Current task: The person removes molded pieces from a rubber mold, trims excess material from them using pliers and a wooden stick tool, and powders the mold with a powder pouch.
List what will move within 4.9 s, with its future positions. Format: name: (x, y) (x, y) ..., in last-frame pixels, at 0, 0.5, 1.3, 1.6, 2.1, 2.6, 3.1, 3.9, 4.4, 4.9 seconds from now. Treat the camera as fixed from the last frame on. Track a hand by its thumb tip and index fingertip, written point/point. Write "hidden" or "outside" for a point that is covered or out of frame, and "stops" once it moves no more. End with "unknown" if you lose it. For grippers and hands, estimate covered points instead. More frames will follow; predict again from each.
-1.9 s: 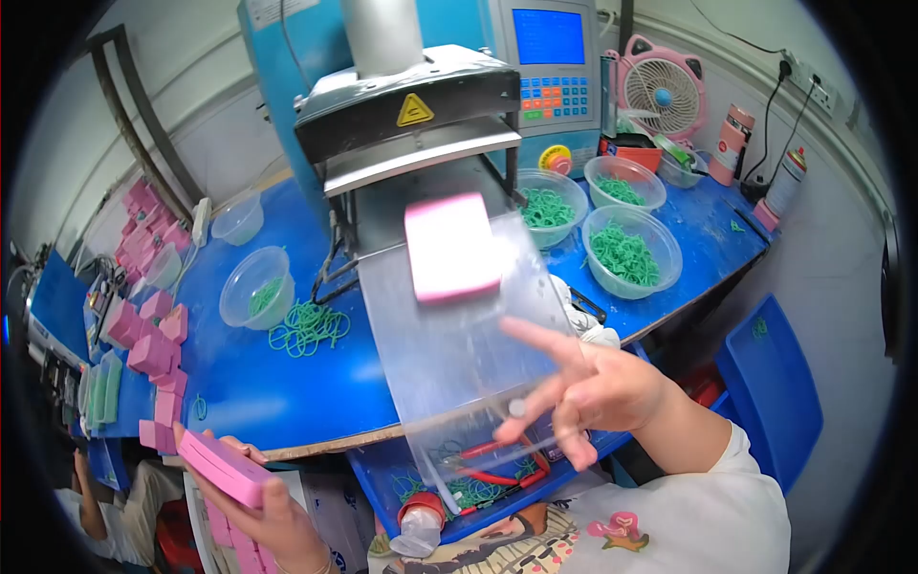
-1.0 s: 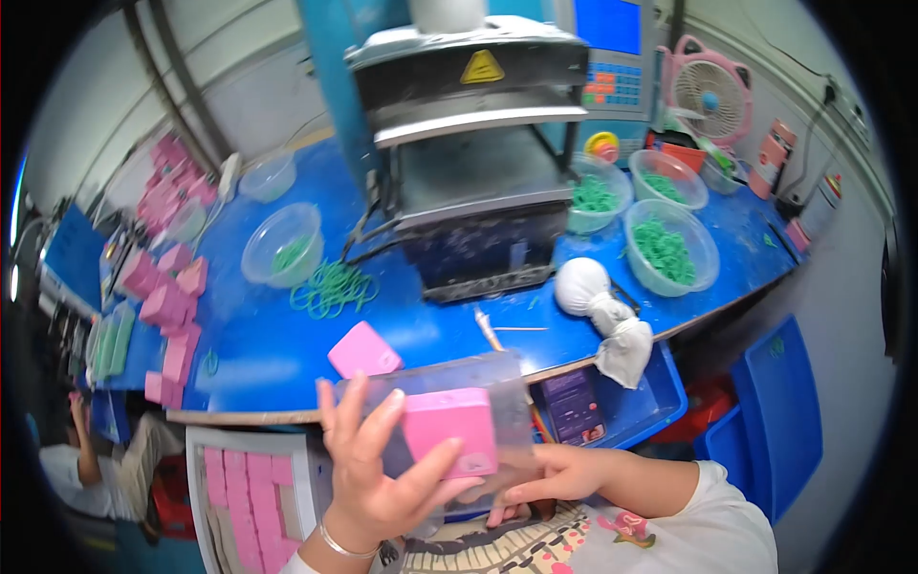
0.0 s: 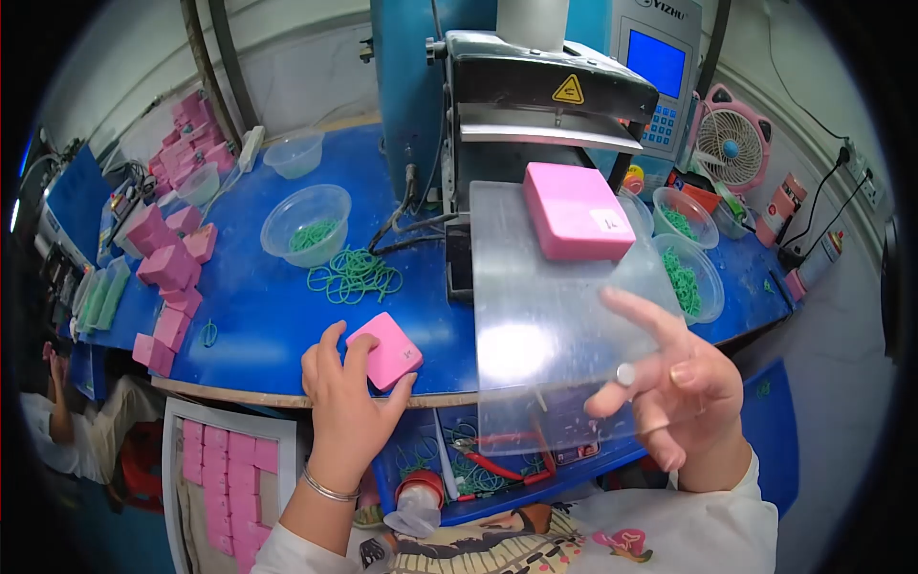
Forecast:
clear plastic tray: (567, 316) (532, 200) stops
pink rubber mold: (577, 211) (522, 147) hidden hidden hidden hidden hidden hidden hidden hidden
pink rubber mold: (384, 350) (386, 348) (219, 472) (263, 490) hidden hidden hidden hidden hidden hidden
pink rubber mold with yellow cavity: hidden hidden hidden hidden hidden (250, 510) (374, 550) (472, 435) (492, 444) (455, 377)
wooden stick tool: (519, 356) (519, 356) (519, 356) (519, 356) (519, 356) (545, 348) (566, 324) stops
left hand: (402, 380)/(368, 340) (405, 377)/(369, 341) (242, 482)/(206, 466) (272, 505)/(258, 494) (274, 535)/(274, 531) (262, 519)/(243, 501) outside/(386, 533) (494, 488)/(448, 404) (519, 482)/(477, 397) (384, 311)/(474, 338)
right hand: (686, 371)/(603, 304) (627, 224)/(591, 227) (632, 215)/(604, 224) (638, 213)/(613, 222) (531, 427)/(502, 379) (568, 399)/(553, 372) (561, 372)/(572, 351) (484, 411)/(452, 414) (520, 417)/(485, 406) (467, 433)/(498, 349)

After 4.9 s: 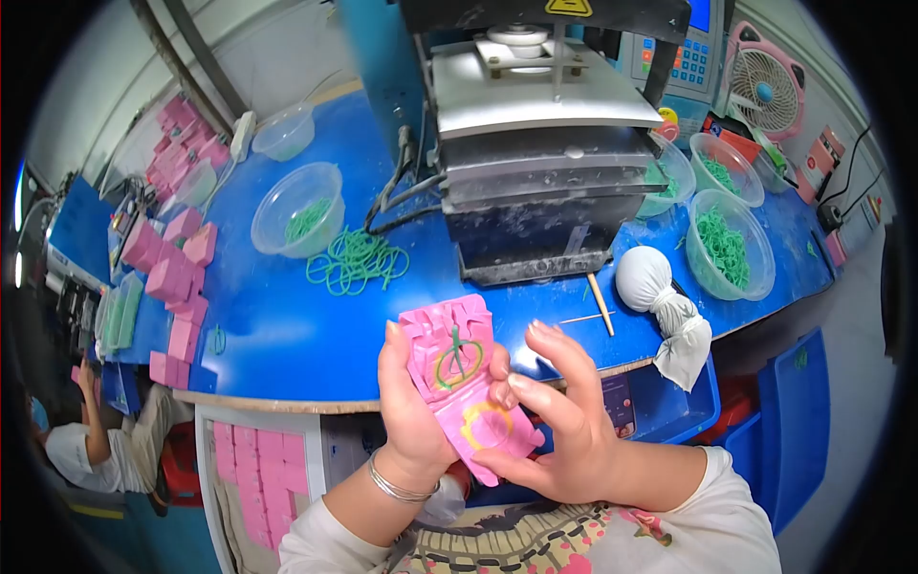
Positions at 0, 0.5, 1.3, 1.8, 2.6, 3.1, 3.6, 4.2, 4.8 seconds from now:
pink rubber mold with yellow cavity: (466, 387) (502, 367) (455, 373) (417, 340) stops
red-handled pliers: (519, 439) (519, 439) (519, 439) (519, 439) (514, 426) (503, 442) (497, 443) (492, 448) (487, 442)
green molded ring piece: (458, 359) (458, 349) (459, 336) (466, 373) (392, 451) (411, 428) (441, 439) (447, 445) (434, 436)
pink and yellow mold insert: (458, 366) (507, 356) (489, 328) (487, 372) (414, 455) (427, 439) (447, 455) (446, 465) (443, 450)
left hand: (372, 321)/(485, 344) (466, 308)/(475, 290) (416, 352)/(410, 352) (417, 400)/(384, 341) (405, 461)/(400, 430) (410, 441)/(421, 411) (438, 453)/(450, 423) (447, 460)/(452, 429) (424, 439)/(446, 420)
right hand: (483, 451)/(512, 368) (501, 385)/(506, 352) (470, 336)/(474, 329) (492, 389)/(482, 362) (522, 451)/(525, 441) (516, 451)/(529, 447) (499, 466)/(520, 447) (499, 466)/(525, 453) (499, 466)/(519, 447)

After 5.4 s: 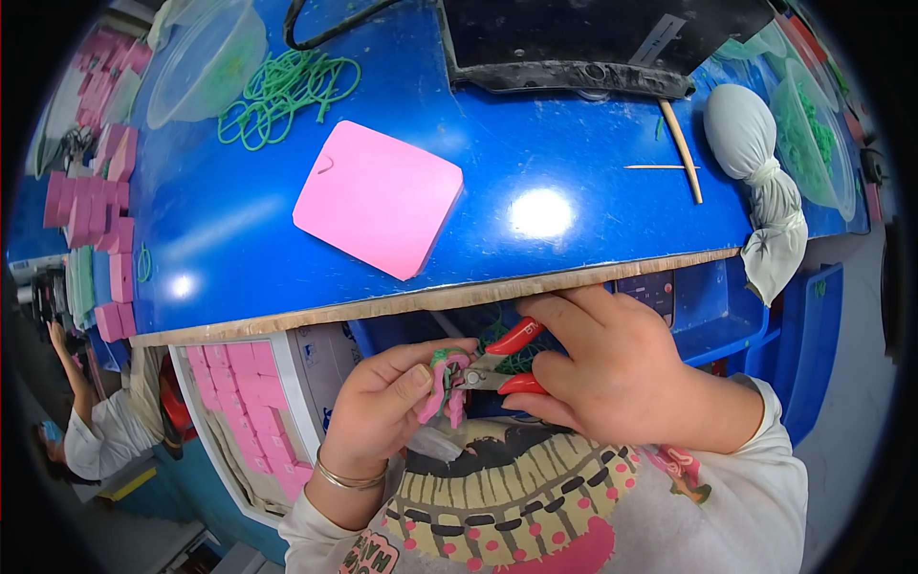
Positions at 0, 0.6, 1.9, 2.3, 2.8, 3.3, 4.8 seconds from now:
red-handled pliers: (505, 364) (508, 367) (519, 318) stops
green molded ring piece: (446, 364) (445, 352) (469, 383) (479, 395) (482, 384) (482, 412) (489, 373)
pink and yellow mold insert: (446, 387) (447, 375) (476, 392) (494, 409) (507, 374) (511, 399) (481, 370)
left hand: (421, 368)/(462, 340) (425, 353)/(459, 330) (451, 392)/(444, 348) (470, 406)/(463, 352) (462, 394)/(463, 361) (473, 421)/(461, 391) (474, 391)/(471, 373)
right hand: (537, 405)/(560, 369) (539, 406)/(567, 373) (503, 378)/(489, 371) (495, 396)/(483, 379) (501, 384)/(493, 369) (497, 413)/(497, 400) (504, 376)/(485, 352)

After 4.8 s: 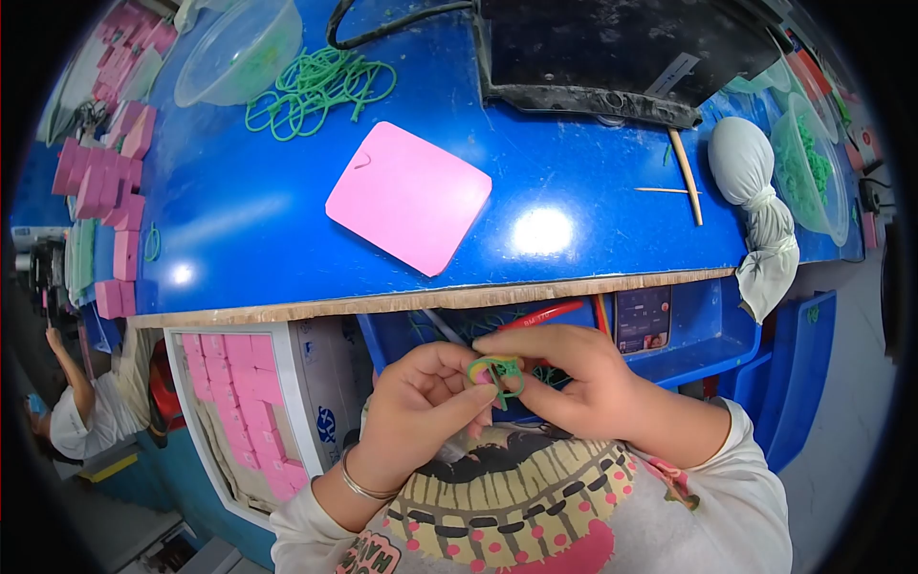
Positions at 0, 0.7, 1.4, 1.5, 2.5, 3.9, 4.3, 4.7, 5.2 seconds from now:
green molded ring piece: (498, 373) (498, 382) (462, 366) (462, 363) (495, 443) (513, 423) (511, 421) (521, 378) (522, 362)
pink and yellow mold insert: (491, 370) (496, 384) (545, 383) (549, 383) hidden (640, 448) (641, 444) (633, 398) (625, 378)
left hand: (482, 391)/(479, 373) (477, 369)/(470, 348) (440, 374)/(429, 366) (442, 375)/(430, 365) (478, 430)/(493, 408) (496, 401)/(503, 387) (490, 401)/(497, 385) (489, 400)/(487, 388) (491, 398)/(484, 390)
right hand: (512, 377)/(496, 352) (510, 376)/(499, 359) (513, 379)/(504, 376) (510, 387)/(503, 384) (482, 415)/(514, 427) (552, 428)/(572, 415) (553, 425)/(571, 409) (550, 402)/(569, 395) (570, 386)/(570, 388)

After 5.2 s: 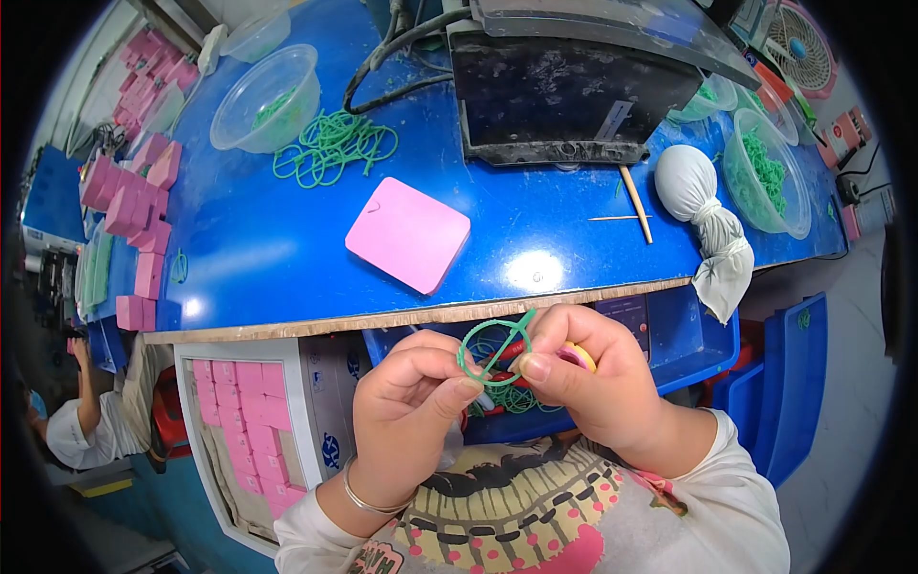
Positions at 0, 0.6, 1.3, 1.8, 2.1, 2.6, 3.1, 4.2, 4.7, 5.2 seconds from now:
green molded ring piece: (495, 352) (494, 370) (497, 357) (494, 358) (486, 368) (487, 369) (491, 361) (480, 381) (213, 93) hidden
pink and yellow mold insert: (577, 357) (582, 393) (580, 378) (585, 354) (583, 354) (579, 355) (575, 355) hidden (594, 348) hidden
left hand: (473, 386)/(467, 378) (464, 372)/(488, 350) (461, 374)/(472, 345) (472, 386)/(461, 351) (486, 393)/(473, 361) (492, 397)/(480, 369) (490, 395)/(485, 370) (489, 393)/(484, 362) (214, 99)/(211, 87) (456, 290)/(395, 181)
right hand: (531, 364)/(534, 370) (513, 403)/(533, 392) (519, 385)/(533, 386) (524, 356)/(523, 319) (521, 353)/(520, 337) (516, 356)/(516, 343) (520, 350)/(524, 330) (505, 377)/(509, 366) (537, 343)/(558, 330) (521, 370)/(540, 342)

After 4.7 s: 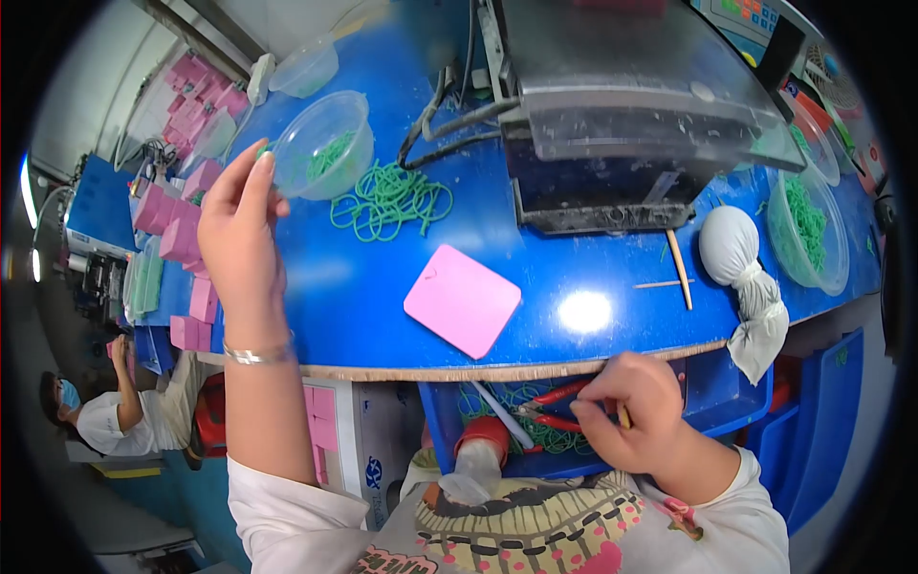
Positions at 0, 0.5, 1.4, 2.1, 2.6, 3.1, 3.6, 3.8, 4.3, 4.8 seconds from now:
pink rubber mold with yellow cavity: (462, 300) (471, 314) (500, 460) (505, 459) (509, 463) (508, 459) (509, 457) (512, 456) (528, 476) (515, 495)
pink and yellow mold insert: (622, 415) hidden hidden (609, 420) (579, 421) (517, 460) (506, 441) (506, 443) hidden hidden
left hand: (267, 160)/(263, 143) (503, 351)/(449, 257) (527, 529)/(511, 430) (486, 432)/(545, 434) (490, 420)/(556, 432) (481, 422)/(534, 432) (473, 418)/(540, 413) (486, 415)/(542, 403) (508, 471)/(541, 427) (521, 481)/(510, 463)
right hand: (572, 406)/(591, 397) (556, 426)/(575, 404) (523, 506)/(511, 454) (597, 430)/(576, 400) (594, 424)/(587, 399) (522, 457)/(540, 441) (514, 446)/(542, 439) (515, 450)/(545, 441) (511, 472)/(547, 432) (516, 490)/(542, 465)

